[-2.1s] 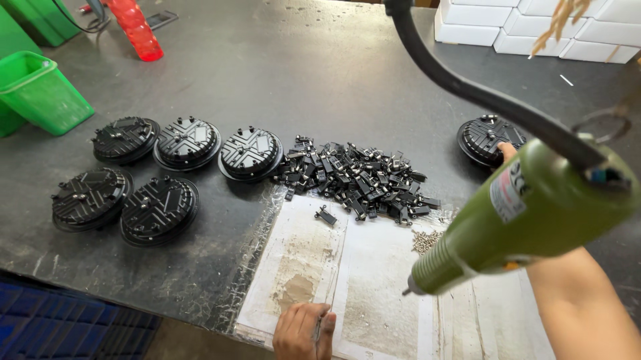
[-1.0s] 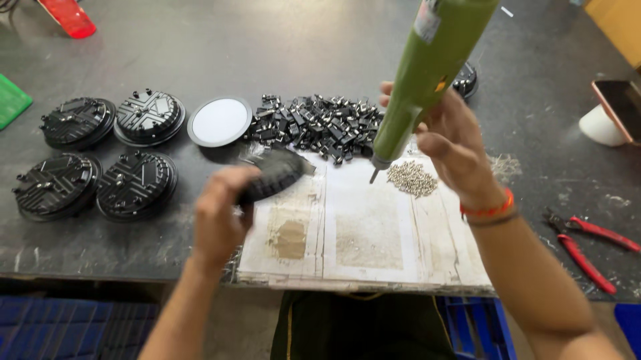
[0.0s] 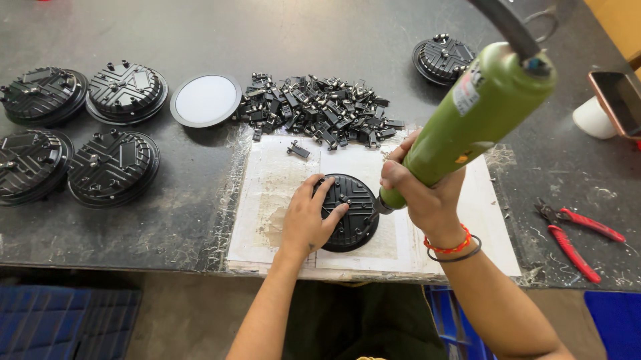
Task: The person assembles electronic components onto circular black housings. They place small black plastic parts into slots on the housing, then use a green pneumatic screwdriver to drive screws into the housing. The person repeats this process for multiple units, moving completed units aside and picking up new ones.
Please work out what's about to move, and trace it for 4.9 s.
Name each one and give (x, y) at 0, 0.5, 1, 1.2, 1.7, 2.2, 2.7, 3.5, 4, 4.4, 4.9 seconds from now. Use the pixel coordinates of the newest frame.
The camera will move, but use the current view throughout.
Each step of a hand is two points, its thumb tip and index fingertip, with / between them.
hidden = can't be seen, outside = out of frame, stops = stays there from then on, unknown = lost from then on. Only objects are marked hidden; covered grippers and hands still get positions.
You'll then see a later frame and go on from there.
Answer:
green hanging power screwdriver: (461, 125) (458, 119) (461, 131) (458, 135) (441, 131) (428, 85) stops
black spring clip: (298, 150) (298, 150) (298, 150) (298, 150) (298, 149) (327, 199) (367, 259) (362, 255) (361, 257) (368, 262) (361, 239)
thin metal tool: hidden hidden hidden hidden hidden hidden (350, 273) hidden hidden (364, 277) hidden
left hand: (345, 206)/(330, 179) (344, 208)/(330, 182) (344, 207)/(330, 182) (344, 207)/(331, 183) (305, 140)/(284, 137) (345, 209)/(332, 188) (367, 268)/(359, 251) (355, 257)/(353, 249) (350, 253)/(353, 258) (355, 258)/(362, 262) (354, 227)/(349, 230)
right hand: (390, 166)/(404, 149) (382, 166)/(393, 158) (382, 177)/(391, 167) (379, 181)/(390, 167) (377, 182)/(385, 158) (440, 222)/(440, 213) (380, 263)/(376, 257) (376, 257)/(373, 247) (373, 253)/(369, 253) (379, 267)/(376, 276) (372, 247)/(385, 256)

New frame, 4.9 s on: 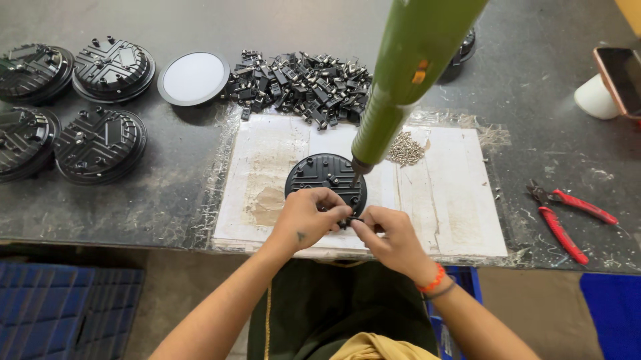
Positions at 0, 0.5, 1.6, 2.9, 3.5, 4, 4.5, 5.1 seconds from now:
black spring clip: (350, 220) (378, 202) (355, 238) (342, 217) (342, 232) hidden hidden hidden
left hand: (341, 208)/(337, 211) (348, 216)/(338, 204) (349, 241)/(341, 242) (339, 221)/(334, 197) (336, 228)/(328, 209) (343, 224)/(333, 226) (336, 218)/(330, 216) (342, 219)/(333, 216)
right hand: (359, 227)/(371, 236) (388, 214)/(383, 205) (355, 249)/(355, 237) (350, 206)/(351, 203) (352, 212)/(348, 210) (406, 160)/(410, 157) (405, 164)/(406, 161) (406, 164)/(408, 163)

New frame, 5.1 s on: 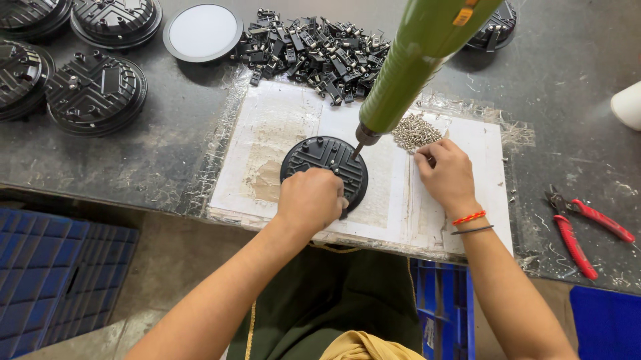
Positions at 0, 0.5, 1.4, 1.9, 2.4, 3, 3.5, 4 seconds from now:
green hanging power screwdriver: (429, 40) (429, 40) (429, 40) (429, 40) (429, 40) (429, 40) (481, 27) (500, 91)
right hand: (417, 155)/(419, 154) (414, 154)/(414, 150) (416, 156)/(413, 152) (417, 162)/(416, 156) (395, 176)/(396, 169) (361, 204)/(353, 193) (389, 86)/(406, 78) (394, 130)/(410, 126)

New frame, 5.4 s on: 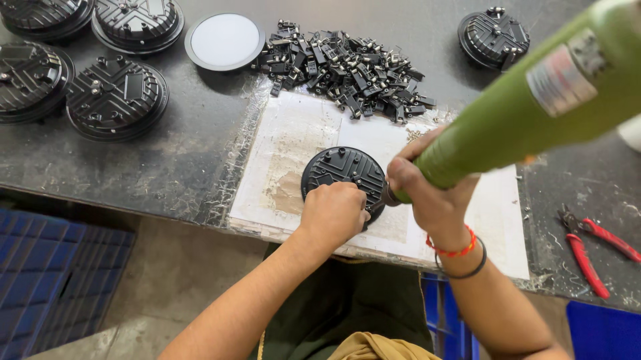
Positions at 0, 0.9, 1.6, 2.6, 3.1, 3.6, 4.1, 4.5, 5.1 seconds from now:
green hanging power screwdriver: (511, 120) (495, 41) (495, 41) (495, 41) (534, 97) (529, 111) (515, 116) (500, 126) (540, 82)
left hand: (367, 216)/(356, 210) (360, 218)/(359, 208) (324, 192)/(319, 172) (373, 228)/(333, 166) (380, 219)/(337, 160) (381, 219)/(338, 160) (381, 220)/(338, 161) (384, 220)/(341, 162) (394, 230)/(372, 200)
right hand: (397, 160)/(415, 147) (442, 163)/(434, 158) (403, 189)/(399, 184) (426, 157)/(431, 145) (424, 131)/(447, 117) (419, 147)/(441, 136) (403, 151)/(417, 148) (395, 163)/(418, 145) (503, 137)/(465, 114)

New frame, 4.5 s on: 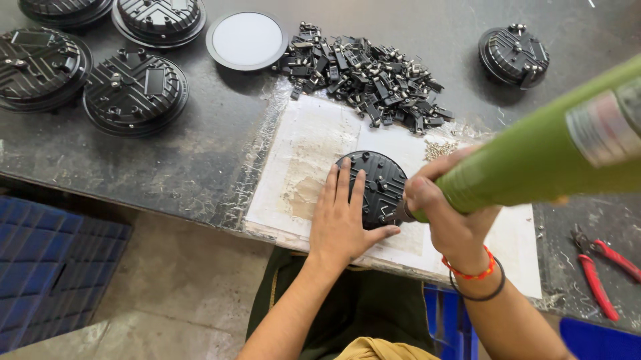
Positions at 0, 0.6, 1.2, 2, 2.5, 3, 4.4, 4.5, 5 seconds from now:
green hanging power screwdriver: (536, 150) (581, 109) (526, 49) (556, 77) (559, 146) (555, 141) (552, 125) (566, 124) (543, 75)
round black housing: (369, 190) (371, 200) (378, 209) (377, 206) (373, 199) (370, 194) (365, 197) stops
black spring clip: hidden hidden (338, 194) (344, 178) (348, 167) stops
black spring clip: hidden hidden hidden hidden (325, 147) (331, 157) (322, 157) (317, 163) (336, 224)
left hand: (396, 231)/(356, 170) (406, 242)/(386, 211) (350, 204)/(337, 170) (368, 126)/(377, 112) (334, 148)/(335, 138) (341, 153)/(341, 144) (331, 155)/(329, 146) (327, 161)/(325, 152) (342, 229)/(335, 216)
right hand: (421, 179)/(447, 162) (545, 164)/(502, 136) (381, 246)/(389, 221) (451, 133)/(469, 122) (449, 167)/(470, 158) (440, 168)/(464, 155) (433, 171)/(443, 159) (434, 180)/(440, 163) (378, 230)/(385, 208)

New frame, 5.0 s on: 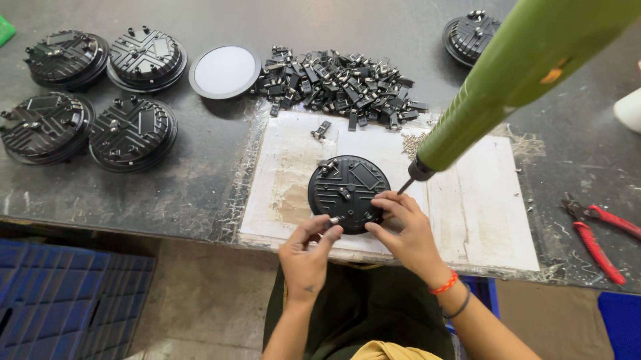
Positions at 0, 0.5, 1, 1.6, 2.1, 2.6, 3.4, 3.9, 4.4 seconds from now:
black spring clip: (330, 224) (366, 232) (367, 237) (369, 237) (364, 234) (368, 259) (361, 226) (355, 223) (354, 225)
left hand: (336, 227)/(328, 217) (359, 235)/(359, 222) (358, 239)/(355, 229) (361, 242)/(359, 234) (351, 232)/(356, 234) (364, 259)/(364, 260) (357, 219)/(344, 199) (354, 207)/(356, 199) (354, 219)/(347, 203)
right hand: (370, 223)/(374, 201) (379, 234)/(375, 226) (378, 238)/(378, 227) (381, 238)/(380, 230) (378, 239)/(374, 233) (378, 261)/(372, 266) (358, 238)/(372, 234) (358, 251)/(356, 222) (362, 243)/(351, 221)

